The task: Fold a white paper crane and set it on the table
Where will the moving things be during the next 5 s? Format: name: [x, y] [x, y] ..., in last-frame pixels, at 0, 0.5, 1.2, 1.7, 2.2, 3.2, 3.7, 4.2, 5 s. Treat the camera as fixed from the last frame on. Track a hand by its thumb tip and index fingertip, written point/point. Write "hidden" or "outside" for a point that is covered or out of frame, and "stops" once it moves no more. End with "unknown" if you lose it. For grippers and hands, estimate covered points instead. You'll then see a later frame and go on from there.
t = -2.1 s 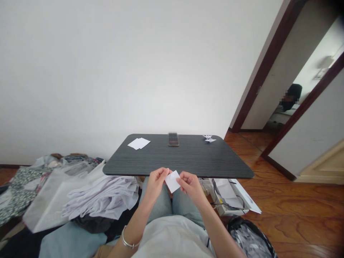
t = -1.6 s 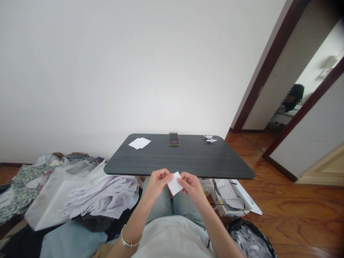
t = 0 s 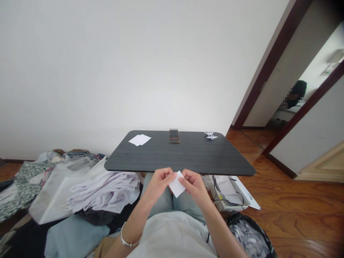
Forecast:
folded white paper square: [177, 184] [177, 185] [180, 182] [179, 182] [179, 182] [179, 182] [180, 183] [180, 182] [176, 177]

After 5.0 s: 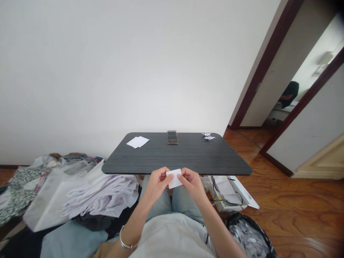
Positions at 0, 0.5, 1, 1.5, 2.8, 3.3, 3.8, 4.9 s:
folded white paper square: [174, 178] [170, 177] [168, 174] [174, 175] [174, 174] stops
left hand: [175, 174]/[171, 180] [171, 170]/[169, 178] [169, 168]/[167, 175] [171, 171]/[173, 175] [172, 171]/[171, 164] [173, 173]/[171, 169] stops
right hand: [177, 175]/[180, 181] [176, 176]/[179, 182] [177, 174]/[177, 179] [181, 170]/[182, 177] [176, 175]/[177, 177] [177, 174]/[177, 179] [178, 173]/[176, 168] [181, 172]/[179, 163]

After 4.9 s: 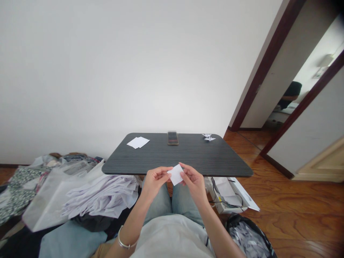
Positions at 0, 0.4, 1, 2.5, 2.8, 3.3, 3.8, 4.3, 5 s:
left hand: [172, 174]/[173, 169] [172, 174]/[172, 172] [172, 175]/[174, 175] [175, 174]/[171, 179] stops
right hand: [181, 173]/[179, 164] [181, 173]/[179, 172] [182, 174]/[181, 178] [179, 173]/[180, 176] [177, 175]/[180, 179] [178, 175]/[181, 180] [176, 176]/[179, 181] stops

